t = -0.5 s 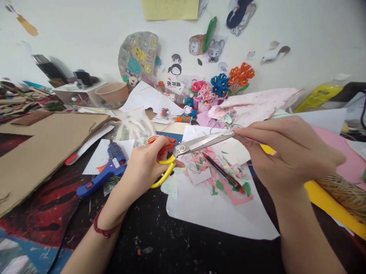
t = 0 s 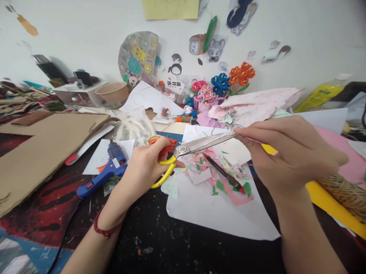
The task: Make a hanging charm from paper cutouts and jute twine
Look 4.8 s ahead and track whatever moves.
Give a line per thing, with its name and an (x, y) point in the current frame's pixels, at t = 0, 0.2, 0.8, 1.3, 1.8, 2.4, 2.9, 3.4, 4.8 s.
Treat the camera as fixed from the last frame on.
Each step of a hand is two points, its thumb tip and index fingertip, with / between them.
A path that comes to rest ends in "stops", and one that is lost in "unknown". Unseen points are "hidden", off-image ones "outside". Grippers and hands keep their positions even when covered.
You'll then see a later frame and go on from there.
scissors with red and yellow handles: (178, 151) (179, 151) (173, 146) (165, 124) outside hidden hidden hidden (270, 42)
cartoon paper cutout with twine loop: (236, 134) (235, 133) (234, 132) (256, 131) (257, 124) (251, 50) (228, 42) (233, 79) (277, 84)
left hand: (182, 161)/(171, 151) (183, 160)/(171, 152) (183, 156)/(164, 153) (184, 132)/(168, 136) (304, 37)/(233, 48) unknown
right hand: (243, 131)/(239, 134) (243, 131)/(240, 134) (238, 131)/(238, 132) (241, 126)/(245, 121) (244, 120)/(241, 115) (229, 96)/(228, 76) (216, 85)/(208, 79) (272, 25)/(254, 35) outside

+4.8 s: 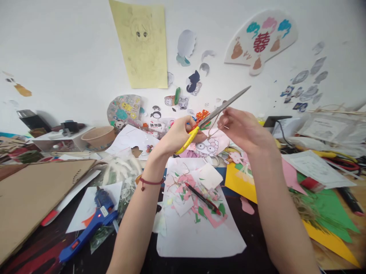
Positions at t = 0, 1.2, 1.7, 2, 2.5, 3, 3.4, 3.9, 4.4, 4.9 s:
scissors with red and yellow handles: (200, 126) (200, 122) (197, 121) (196, 123) (198, 120) (204, 120) (197, 117) (196, 114) (199, 115) (191, 112)
cartoon paper cutout with twine loop: (209, 144) (218, 135) (219, 131) (218, 131) (215, 129) (218, 130) (220, 125) (215, 123) (216, 126) (210, 122)
left hand: (211, 139)/(196, 131) (222, 133)/(203, 130) (222, 130)/(203, 123) (222, 129)/(202, 122) (220, 127)/(197, 122) (224, 130)/(197, 122) (220, 123)/(202, 122) (218, 120)/(210, 126) (221, 122)/(211, 128) (212, 116)/(209, 123)
right hand: (225, 108)/(227, 115) (235, 104)/(227, 100) (236, 103)/(230, 100) (227, 106)/(223, 105) (223, 111)/(217, 110) (218, 120)/(220, 120) (222, 114)/(225, 118) (215, 126)/(212, 121) (213, 129)/(214, 125) (214, 124)/(216, 114)

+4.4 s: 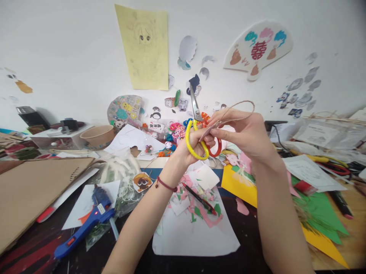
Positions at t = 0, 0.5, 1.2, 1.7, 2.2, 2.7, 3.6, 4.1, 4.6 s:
scissors with red and yellow handles: (198, 116) (189, 114) (184, 113) (181, 113) (180, 114) (204, 123) (184, 109) (171, 181) (157, 186)
cartoon paper cutout with twine loop: (213, 127) (207, 124) (205, 126) (204, 125) (205, 124) (217, 130) (230, 152) (256, 173) (232, 184)
left hand: (218, 124)/(208, 130) (210, 118)/(206, 125) (211, 114)/(205, 126) (209, 112)/(201, 125) (202, 109)/(187, 118) (212, 125)/(194, 125) (196, 116)/(180, 119) (174, 182)/(168, 173) unknown
right hand: (210, 130)/(211, 127) (212, 125)/(213, 116) (210, 124)/(211, 121) (209, 124)/(210, 122) (209, 124)/(211, 119) (231, 108)/(228, 114) (239, 126)/(237, 135) (261, 147)/(252, 151) (247, 153)/(231, 152)

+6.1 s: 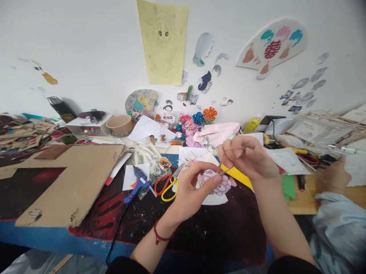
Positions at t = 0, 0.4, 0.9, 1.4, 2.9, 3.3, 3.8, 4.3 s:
cartoon paper cutout with twine loop: (217, 181) (212, 175) (212, 174) (217, 179) (214, 175) (216, 178) (213, 178) (186, 181)
left hand: (221, 177)/(221, 171) (214, 173)/(212, 165) (214, 173)/(215, 167) (214, 177)/(219, 167) (211, 172)/(214, 164) (214, 175)/(215, 166) (194, 173)/(194, 166) (141, 191)/(133, 186)
right hand: (246, 150)/(237, 157) (215, 175)/(216, 167) (217, 170)/(219, 169) (220, 170)/(221, 170) (214, 166)/(215, 164) (217, 170)/(219, 168) (216, 172)/(218, 168) (186, 174)/(185, 173)

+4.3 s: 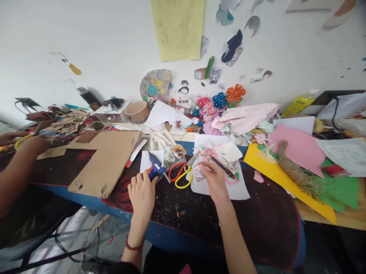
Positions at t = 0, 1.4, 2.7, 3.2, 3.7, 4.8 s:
cartoon paper cutout with twine loop: (200, 172) (190, 178) (192, 185) (193, 185) (200, 180) (248, 134)
blue hot glue gun: (154, 169) hidden hidden (163, 208) (150, 174) (154, 171)
right hand: (200, 165)/(199, 163) (192, 173)/(193, 171) (195, 179)/(195, 178) (196, 178)/(196, 177) (203, 173)/(204, 171) (246, 120)/(243, 124)

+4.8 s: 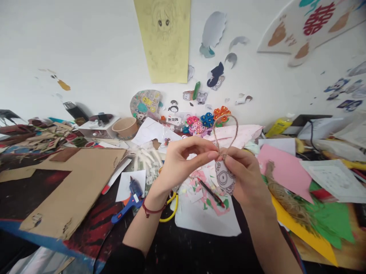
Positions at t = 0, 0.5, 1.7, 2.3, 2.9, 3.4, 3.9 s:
cartoon paper cutout with twine loop: (225, 174) (226, 159) (223, 161) stops
left hand: (218, 156)/(218, 152) (221, 148)/(220, 144) (218, 153)/(220, 144) (216, 150)/(218, 144) (218, 152)/(216, 146) stops
right hand: (222, 157)/(220, 159) (222, 147)/(219, 149) (219, 150)/(221, 152) stops

